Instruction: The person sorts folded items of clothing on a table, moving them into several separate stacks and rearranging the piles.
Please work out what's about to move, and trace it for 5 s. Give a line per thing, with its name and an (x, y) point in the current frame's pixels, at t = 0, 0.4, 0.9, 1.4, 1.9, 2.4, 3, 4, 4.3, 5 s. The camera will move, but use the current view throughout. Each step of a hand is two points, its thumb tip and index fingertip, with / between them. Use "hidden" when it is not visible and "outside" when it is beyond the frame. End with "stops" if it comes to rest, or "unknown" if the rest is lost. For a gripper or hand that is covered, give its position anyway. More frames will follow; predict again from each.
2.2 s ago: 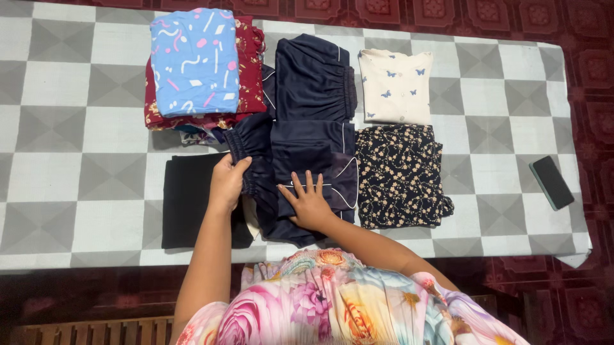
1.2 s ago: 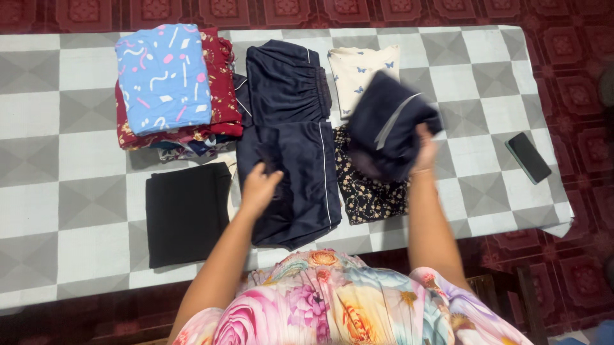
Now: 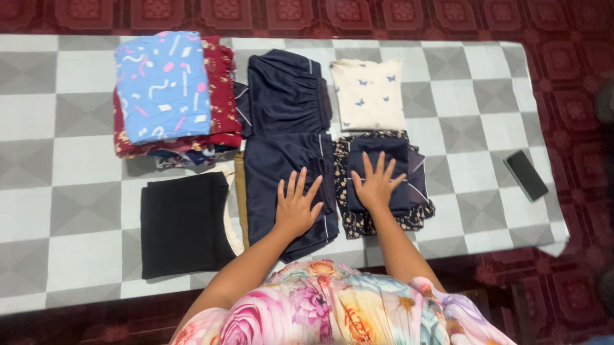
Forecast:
navy satin pajama top with white piping: (384, 174) (364, 175) stops
light blue garment with pink and white squiggles: (163, 86) (163, 86) (163, 86) (163, 86) (165, 88) (165, 90) (157, 93) (165, 117) (190, 153) (299, 191)
left hand: (321, 204)/(319, 177) (305, 211)/(302, 186) (269, 190)/(268, 179) (190, 177)/(208, 172) (177, 173)/(213, 154) (171, 125)/(159, 130) (162, 124)/(144, 142) (159, 157)/(193, 136) (179, 155)/(213, 133) (268, 158)/(307, 158)
right hand: (353, 174)/(365, 153) (313, 195)/(310, 174) (281, 162)/(275, 145) (218, 124)/(180, 115) (201, 106)/(192, 104) (211, 141)/(180, 113) (205, 149)/(180, 120) (219, 141)/(199, 120) (261, 200)/(225, 176) (328, 173)/(320, 166)

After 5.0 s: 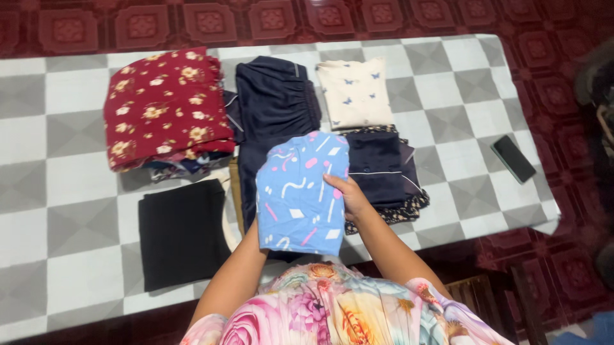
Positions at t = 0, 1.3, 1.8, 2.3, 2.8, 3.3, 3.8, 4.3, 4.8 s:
light blue garment with pink and white squiggles: (301, 195) (336, 86) (341, 88) (338, 95) stops
red floral garment: (168, 108) (168, 108) (168, 108) (168, 108) (168, 108) (166, 107) (172, 97) (192, 155) (258, 135)
left hand: (267, 167)/(304, 163) (330, 133)/(309, 116) (317, 136)/(318, 131) (198, 141)/(199, 140) (147, 157)/(160, 158) (149, 135)/(162, 140) (141, 155)/(173, 137) (176, 162)/(206, 141) (221, 139)/(251, 125)
right hand: (327, 176)/(319, 170) (354, 103)/(369, 86) (331, 117)/(336, 98) (251, 141)/(241, 108) (195, 166)/(175, 136) (187, 170)/(172, 122) (199, 113)/(197, 113) (230, 187)/(209, 173) (294, 136)/(303, 121)

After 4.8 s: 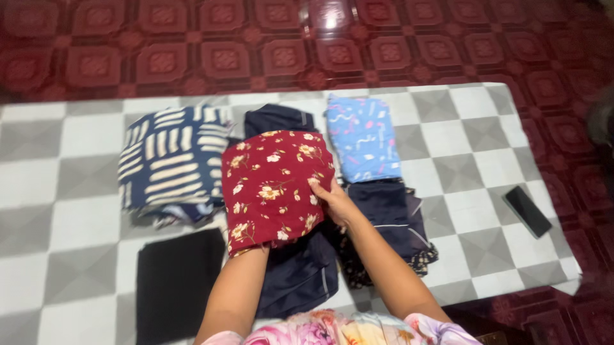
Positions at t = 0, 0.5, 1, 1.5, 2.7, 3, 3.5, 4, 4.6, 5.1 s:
red floral garment: (277, 188) (343, 118) (347, 136) (361, 139) (372, 145) stops
blue garment with cream bar pattern: (174, 158) (174, 158) (174, 158) (174, 158) (165, 161) (158, 163) (161, 160) (159, 160) (151, 161) (150, 164)
left hand: (237, 182)/(267, 168) (289, 112)/(321, 106) (320, 157)/(318, 158) (323, 180)/(320, 179) (174, 185)/(178, 193) (170, 181)/(178, 189) (172, 189)/(183, 187) (159, 188)/(160, 187) (153, 168)/(155, 170) (158, 166)/(160, 166)
right hand: (312, 184)/(320, 166) (385, 121)/(386, 112) (373, 144)/(390, 128) (339, 168)/(353, 141) (205, 213)/(192, 183) (195, 204)/(188, 169) (201, 171)/(197, 167) (189, 202)/(182, 171) (186, 191)/(190, 174) (185, 200)/(194, 178)

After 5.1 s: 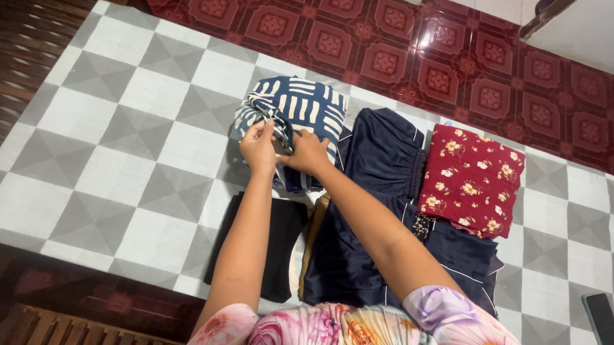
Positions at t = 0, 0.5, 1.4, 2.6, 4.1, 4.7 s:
blue garment with cream bar pattern: (293, 115) (292, 110) (292, 112) (427, 161) (485, 162) (481, 173)
left hand: (271, 122)/(272, 122) (263, 126)/(264, 123) (258, 147)/(273, 139) (366, 139)/(394, 139) (400, 180)/(377, 162) (296, 145)/(294, 147)
right hand: (278, 161)/(291, 144) (289, 136)/(296, 145) (295, 128)/(295, 121) (441, 175)/(462, 162) (419, 184)/(438, 164) (347, 172)/(349, 148)

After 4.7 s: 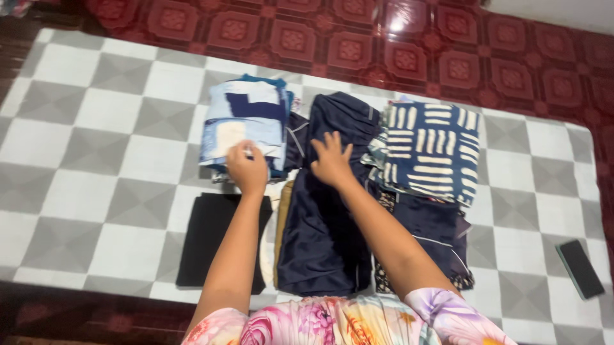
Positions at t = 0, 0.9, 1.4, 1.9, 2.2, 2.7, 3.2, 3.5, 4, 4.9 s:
pale blue, navy and cream patchwork garment: (245, 125) (249, 128) (250, 119) (246, 165) (278, 188) (334, 196) (375, 187) (427, 139) (420, 130) (432, 146)
left hand: (257, 145)/(256, 147) (225, 142)/(222, 149) (225, 139)/(241, 141) (226, 153)/(254, 144) (251, 167)/(279, 157) (288, 168)/(316, 161) (326, 155)/(356, 155) (360, 110)/(389, 114) (373, 159)/(366, 155) (350, 164)/(346, 165)
right hand: (315, 165)/(315, 141) (242, 180)/(245, 131) (264, 143)/(259, 129) (264, 203)/(255, 179) (290, 202)/(287, 175) (354, 202)/(356, 187) (385, 193)/(385, 181) (435, 151)/(440, 139) (422, 155)/(442, 151) (398, 157)/(418, 140)

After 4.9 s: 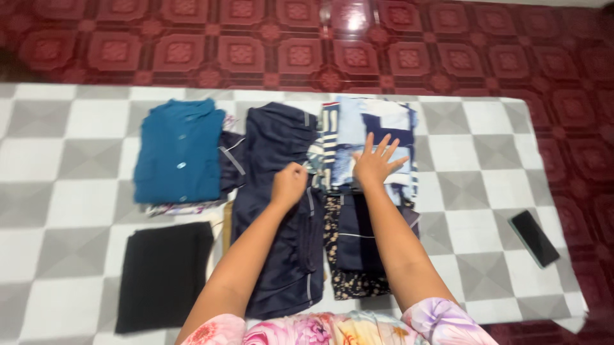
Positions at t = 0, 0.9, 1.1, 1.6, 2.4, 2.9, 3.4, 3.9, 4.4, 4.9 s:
pale blue, navy and cream patchwork garment: (374, 146) (374, 170) stops
teal button-up shirt: (179, 151) (179, 151) (185, 157) (179, 214) (398, 113) (378, 131) (386, 133) (389, 144) stops
navy satin pajama top with white piping: (231, 159) (231, 159) (231, 159) (231, 159) (231, 159) (231, 159) (231, 159) (231, 159) (231, 159) (195, 167)
left hand: (306, 169)/(303, 171) (203, 183)/(211, 189) (209, 180)/(214, 184) (210, 181)/(229, 175) (331, 102)/(364, 111) (353, 161)/(326, 134) (346, 181)/(342, 165) (229, 170)/(222, 164) (186, 183)/(174, 184) (205, 173)/(206, 180)
right hand: (355, 153)/(372, 132) (240, 207)/(219, 180) (239, 188)/(222, 165) (250, 231)/(230, 217) (395, 176)/(384, 157) (381, 180)/(384, 175) (362, 155)/(368, 135) (357, 155)/(369, 136) (277, 180)/(277, 163) (228, 216)/(208, 168)

